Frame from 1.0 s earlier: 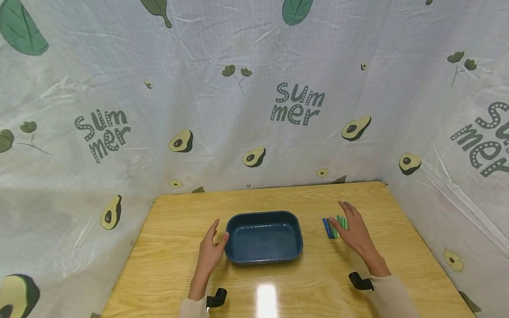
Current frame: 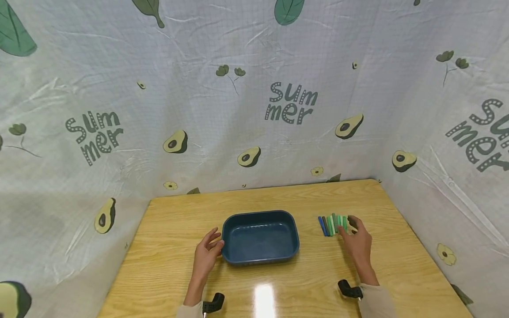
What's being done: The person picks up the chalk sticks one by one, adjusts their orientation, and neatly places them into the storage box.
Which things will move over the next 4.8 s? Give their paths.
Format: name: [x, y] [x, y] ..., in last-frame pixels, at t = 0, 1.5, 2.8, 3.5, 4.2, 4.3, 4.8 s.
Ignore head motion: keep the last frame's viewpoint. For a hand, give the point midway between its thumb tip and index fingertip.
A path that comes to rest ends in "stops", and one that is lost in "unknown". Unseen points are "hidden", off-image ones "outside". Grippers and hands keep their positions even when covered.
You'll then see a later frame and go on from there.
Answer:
green chalk stick: [345, 223] [344, 222] [345, 220] [335, 221] [323, 219] [320, 218] [305, 217]
right hand: [341, 220] [344, 225] [346, 220] [334, 217] [322, 213] [319, 212] [303, 211]

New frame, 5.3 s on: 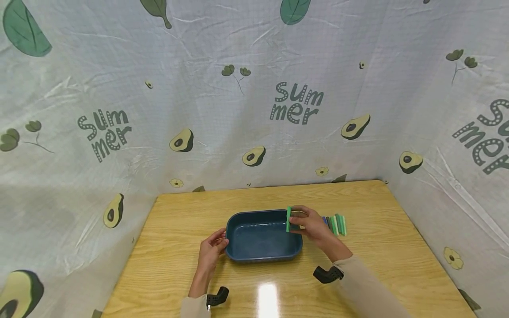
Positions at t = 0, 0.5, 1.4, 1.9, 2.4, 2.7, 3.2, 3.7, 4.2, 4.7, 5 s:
green chalk stick: [289, 219] [270, 226] [250, 237] [246, 240] [238, 245] stops
right hand: [286, 213] [267, 220] [248, 231] [244, 235] [246, 231] [254, 223] [280, 211] [309, 205] [331, 207] [342, 213] [347, 218]

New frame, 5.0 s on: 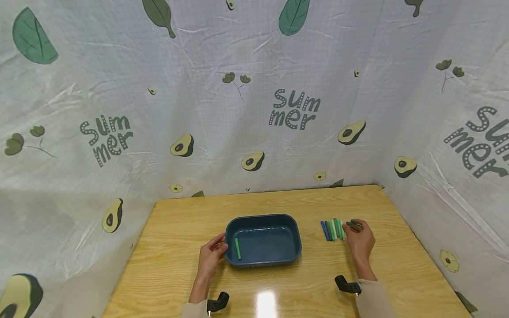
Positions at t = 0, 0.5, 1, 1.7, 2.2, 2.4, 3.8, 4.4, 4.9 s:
pale green chalk stick: [342, 230] [342, 230] [342, 230] [342, 227] [343, 227] [343, 228] [333, 224] [318, 221] [304, 223]
right hand: [345, 222] [346, 227] [345, 230] [343, 230] [345, 230] [345, 231] [333, 219] [317, 216] [302, 216]

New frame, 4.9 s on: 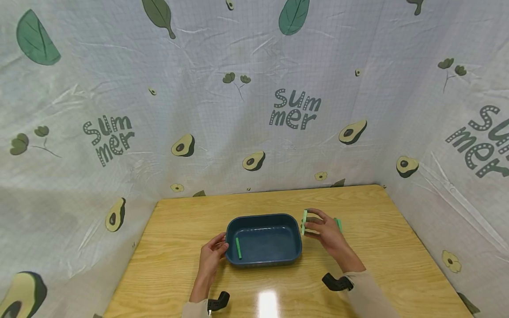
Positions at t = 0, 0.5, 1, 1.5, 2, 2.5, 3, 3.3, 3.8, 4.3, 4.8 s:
pale green chalk stick: [304, 223] [286, 225] [271, 230] [260, 234] [253, 242] [250, 246] [242, 248] stops
right hand: [303, 216] [285, 217] [269, 224] [258, 229] [251, 237] [247, 240] [248, 236] [252, 228] [269, 215] [292, 208] [314, 214]

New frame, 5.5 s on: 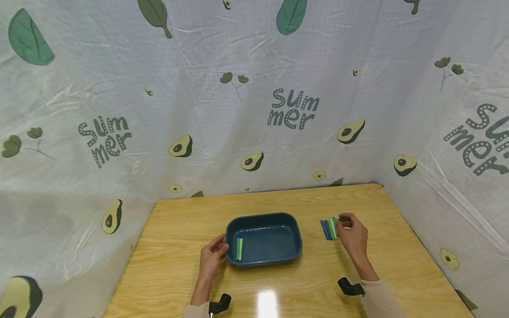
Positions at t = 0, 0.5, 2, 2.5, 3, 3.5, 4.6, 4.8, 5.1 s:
mint green chalk stick: [338, 226] [338, 226] [340, 226] [338, 225] [341, 225] [343, 221] [330, 220] [325, 218] [320, 217]
right hand: [335, 218] [341, 222] [340, 227] [338, 227] [342, 227] [343, 222] [329, 214] [325, 211] [319, 211]

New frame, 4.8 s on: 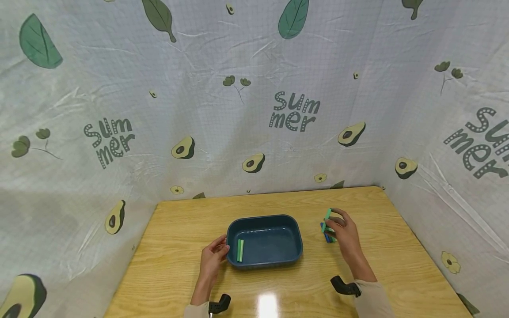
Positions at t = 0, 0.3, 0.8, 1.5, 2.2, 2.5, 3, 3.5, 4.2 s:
mint green chalk stick: [326, 220] [321, 219] [306, 219] [278, 223] [261, 235] [257, 240] [252, 245] [245, 251] [245, 251]
right hand: [326, 213] [319, 212] [305, 214] [277, 218] [259, 230] [254, 234] [249, 241] [249, 242] [257, 227]

